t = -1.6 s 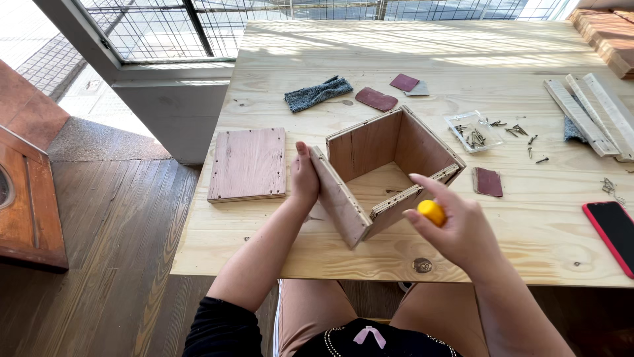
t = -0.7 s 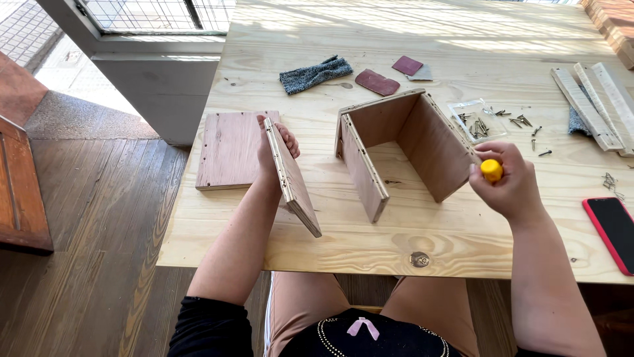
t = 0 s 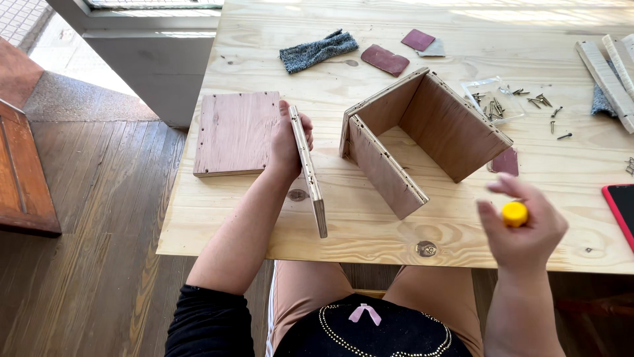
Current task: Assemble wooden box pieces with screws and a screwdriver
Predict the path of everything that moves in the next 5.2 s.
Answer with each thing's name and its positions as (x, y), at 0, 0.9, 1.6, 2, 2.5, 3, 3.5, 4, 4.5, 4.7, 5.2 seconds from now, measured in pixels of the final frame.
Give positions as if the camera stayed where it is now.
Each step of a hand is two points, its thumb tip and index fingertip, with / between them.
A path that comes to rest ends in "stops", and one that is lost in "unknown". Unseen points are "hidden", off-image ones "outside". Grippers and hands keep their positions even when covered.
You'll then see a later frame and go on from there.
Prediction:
small plywood panel: (308, 173) (333, 188) (314, 169) (298, 173) (286, 163) stops
yellow-handled screwdriver: (514, 214) (445, 212) (454, 216) (456, 217) (466, 216) (476, 214) (483, 210) (485, 211) (472, 223) (468, 222) (463, 225)
left hand: (280, 102)/(306, 127) (325, 115)/(346, 133) (290, 89)/(305, 117) (306, 111)/(292, 121) (355, 158)/(359, 133) (357, 158)/(358, 131) (359, 158)/(358, 132) (358, 159)/(360, 132) (353, 159)/(361, 132) stops
right hand: (481, 199)/(505, 178) (425, 204)/(456, 225) (434, 209)/(467, 226) (431, 216)/(466, 228) (443, 211)/(473, 225) (452, 209)/(484, 221) (455, 209)/(478, 215) (455, 207)/(481, 218) (445, 216)/(468, 223) (437, 219)/(463, 229) (437, 224)/(461, 230)

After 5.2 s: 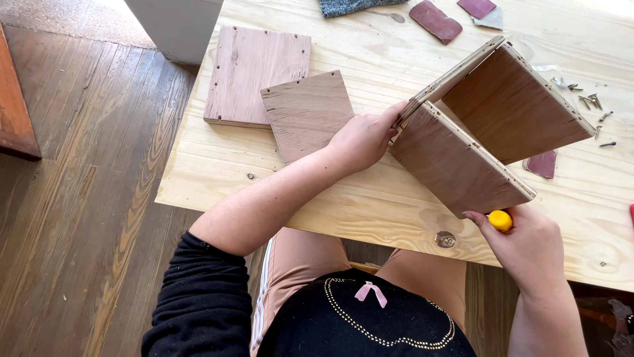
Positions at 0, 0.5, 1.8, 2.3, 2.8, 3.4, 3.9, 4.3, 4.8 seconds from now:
three-sided plywood box: (487, 123) (497, 113) (497, 99) (490, 97) (490, 99) (480, 89) (530, 104) (481, 146) (471, 149)
yellow-handled screwdriver: (500, 221) (564, 196) (587, 181) (579, 187) (575, 191) (584, 153) outside (612, 109) (563, 123)
left hand: (393, 132)/(405, 102) (408, 143)/(418, 116) (416, 144)/(427, 114) (411, 142)/(420, 118) (409, 139)/(418, 116) (431, 106)/(416, 23) (481, 33)/(476, 31) (423, 81)/(431, 98) (446, 143)/(435, 123)
right hand: (471, 216)/(495, 226) (526, 188)/(540, 180) (575, 150)/(589, 135) (573, 153)/(585, 145) (568, 157)/(589, 148) (552, 125)/(571, 100) (619, 90)/(632, 62) (565, 77)/(557, 68) (536, 80)/(538, 85)

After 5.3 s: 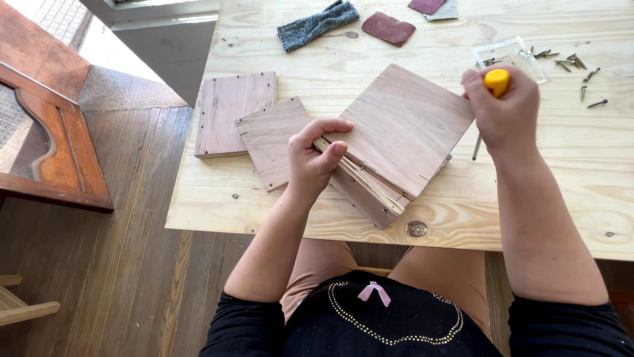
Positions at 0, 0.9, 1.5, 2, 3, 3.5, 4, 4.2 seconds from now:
three-sided plywood box: (391, 146) (386, 148) (382, 151) (374, 150) (377, 146) (387, 159) (383, 161) (382, 161)
yellow-handled screwdriver: (491, 99) (492, 131) stops
left hand: (344, 143)/(347, 129) (364, 203)/(339, 144) (366, 210)/(331, 159) (376, 210)/(331, 167) (345, 133)/(293, 64) (434, 95)/(398, 59) (423, 103)/(384, 81) (424, 104)/(382, 80)
right hand: (467, 72)/(474, 83) (461, 131)/(453, 105) (430, 148)/(426, 136) (400, 218)/(417, 173) (448, 206)/(439, 163) (450, 192)/(461, 137) (465, 194)/(467, 127) (466, 200)/(463, 132)

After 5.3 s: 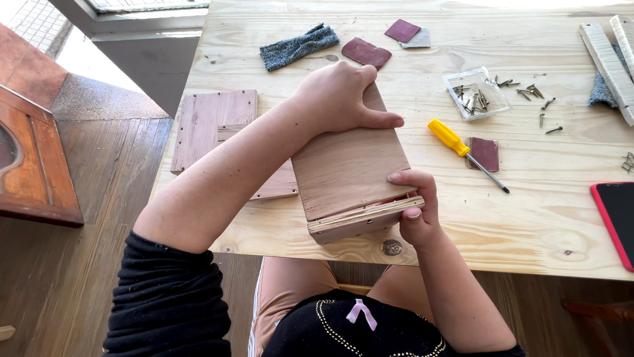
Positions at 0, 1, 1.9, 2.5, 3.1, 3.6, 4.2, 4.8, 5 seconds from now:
three-sided plywood box: (355, 174) (355, 167) (336, 172) (335, 149) (352, 156) (361, 161) stops
left hand: (403, 125)/(357, 98) (295, 162)/(282, 112) (326, 248)/(305, 197) (338, 228)/(325, 181) (344, 247)/(354, 212) (339, 247)/(367, 231) (298, 213)/(343, 197) (287, 217)/(340, 199) (278, 233)/(337, 199)
right hand: (414, 213)/(398, 178) (421, 215)/(407, 181) (412, 222)/(404, 194) (407, 209)/(405, 174) (446, 199)/(495, 152) (421, 202)/(428, 184) (402, 206)/(403, 191) (404, 211)/(410, 196) (405, 214)/(411, 199)

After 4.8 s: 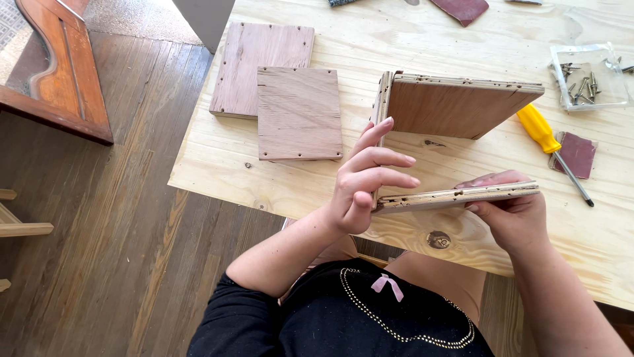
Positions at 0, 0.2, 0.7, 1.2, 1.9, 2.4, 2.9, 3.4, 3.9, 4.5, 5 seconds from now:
three-sided plywood box: (441, 141) (439, 141) (443, 146) (437, 149) (437, 149) (432, 148) stops
yellow-handled screwdriver: (551, 146) (551, 146) (551, 146) (553, 142) (299, 254) (288, 208) (285, 207) (280, 199) (279, 201) (278, 212) (271, 207)
left hand: (358, 200)/(415, 185) (345, 216)/(412, 185) (359, 231)/(415, 185) (340, 223)/(369, 146) (228, 264)/(267, 248) (235, 195)/(253, 199) (228, 192)/(250, 197) (247, 208)/(240, 188) (230, 194)/(239, 170) (211, 213)/(238, 200) (210, 224)/(210, 187)
right hand: (468, 206)/(480, 190) (468, 209)/(482, 193) (473, 223)/(486, 175) (540, 144)/(554, 137) (495, 323)/(471, 306) (496, 230)/(535, 187) (488, 212)/(522, 193) (487, 212)/(521, 197) (484, 212)/(518, 197) (486, 217)/(522, 199) (479, 229)/(525, 219)

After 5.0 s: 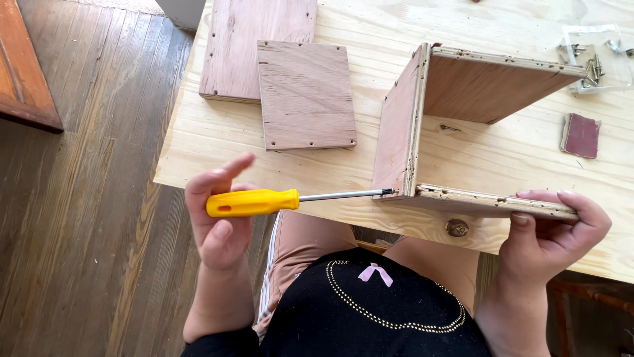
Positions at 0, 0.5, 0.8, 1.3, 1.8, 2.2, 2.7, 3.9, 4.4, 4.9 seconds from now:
yellow-handled screwdriver: (293, 199) (292, 186) (292, 190) (294, 188) (261, 171) (264, 165) (269, 162) (296, 171) (293, 180) (291, 179)
left hand: (226, 223)/(220, 179) (223, 193)/(224, 163) (217, 200)/(213, 159) (235, 196)/(227, 156) (207, 171)/(187, 134) (220, 159)/(213, 126) (226, 155)/(220, 124) (247, 170)/(234, 138) (229, 181)/(230, 162) (230, 183)/(225, 150)
right hand: (520, 213)/(566, 200) (522, 208)/(567, 196) (521, 207)/(566, 195) (524, 206)/(569, 192) (528, 217)/(583, 181) (433, 214)/(427, 193) (441, 201)/(427, 190) (515, 213)/(565, 181) (511, 211)/(564, 181) (510, 208)/(566, 180)

